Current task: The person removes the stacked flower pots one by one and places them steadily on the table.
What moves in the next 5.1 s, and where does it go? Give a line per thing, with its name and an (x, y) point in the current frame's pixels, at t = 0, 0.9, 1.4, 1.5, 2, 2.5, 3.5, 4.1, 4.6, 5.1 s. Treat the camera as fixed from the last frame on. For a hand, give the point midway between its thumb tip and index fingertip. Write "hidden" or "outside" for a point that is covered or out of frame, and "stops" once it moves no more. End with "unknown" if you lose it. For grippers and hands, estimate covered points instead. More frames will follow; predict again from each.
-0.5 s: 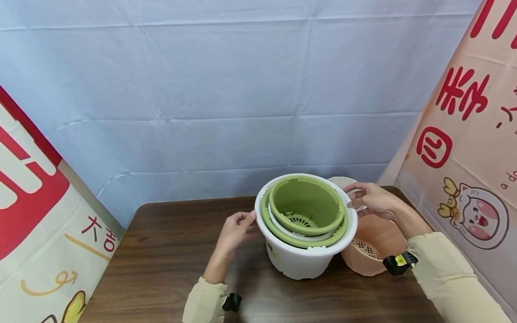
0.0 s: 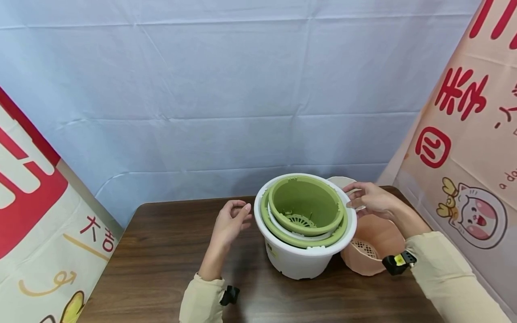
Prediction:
left hand: (254, 205) (266, 199) (272, 198) (273, 198) (277, 199) (278, 199) (278, 198) (278, 199) (280, 202) (281, 204)

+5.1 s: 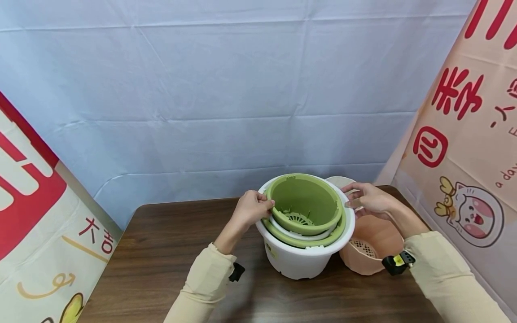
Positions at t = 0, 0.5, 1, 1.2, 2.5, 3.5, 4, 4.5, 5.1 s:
small green plastic flower pot: (304, 205) (304, 203) (304, 203) (304, 202) (305, 193) (292, 180) (267, 168) (238, 166) (220, 176)
left hand: (279, 204) (275, 207) (274, 206) (277, 205) (276, 191) (258, 183) (233, 177) (209, 178) (199, 186)

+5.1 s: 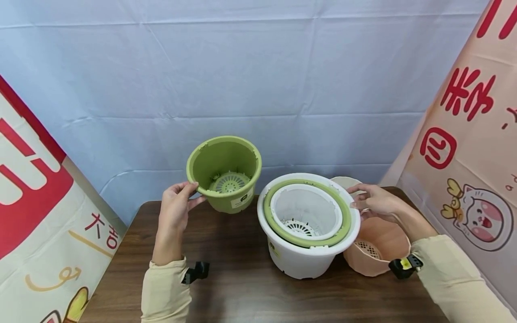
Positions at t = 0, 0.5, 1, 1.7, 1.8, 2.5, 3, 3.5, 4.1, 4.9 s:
small green plastic flower pot: (225, 174) (229, 187) (232, 200) (236, 206) (237, 206) (239, 203) (241, 200) stops
left hand: (204, 183) (211, 193) (217, 202) (224, 208) (225, 208) (228, 207) (230, 205) (228, 205) (223, 200) (241, 193)

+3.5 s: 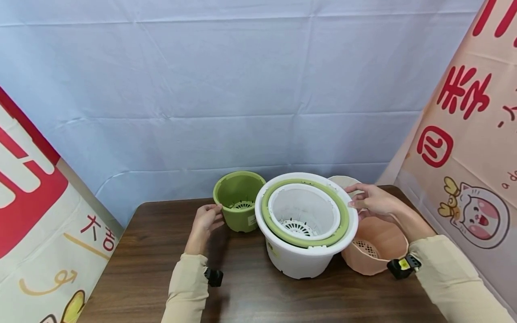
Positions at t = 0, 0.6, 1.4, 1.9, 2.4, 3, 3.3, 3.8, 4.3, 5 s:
left hand: (225, 205) (221, 200) (238, 193) (255, 193) (268, 196) (276, 203) (277, 200) (278, 210) stops

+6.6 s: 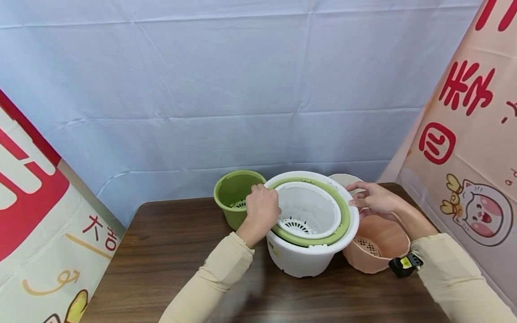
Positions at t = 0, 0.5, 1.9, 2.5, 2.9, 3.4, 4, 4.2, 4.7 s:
left hand: (280, 207) (280, 206) (274, 208) (274, 207) (273, 205) (271, 205) (270, 202) (270, 201) (273, 198)

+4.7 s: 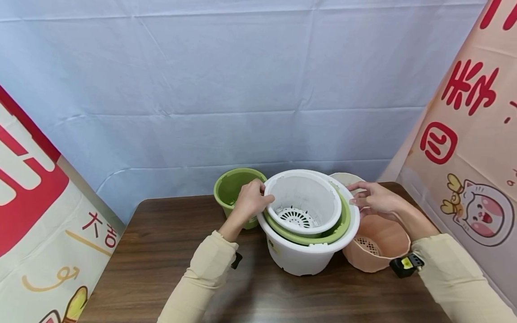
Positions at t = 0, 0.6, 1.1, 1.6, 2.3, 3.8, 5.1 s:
small white plastic flower pot: (302, 203) (304, 199) (303, 194) (299, 184) (287, 169) (229, 163) (188, 175)
left hand: (273, 196) (274, 190) (270, 184) (264, 177) (250, 167) (197, 171) (162, 185)

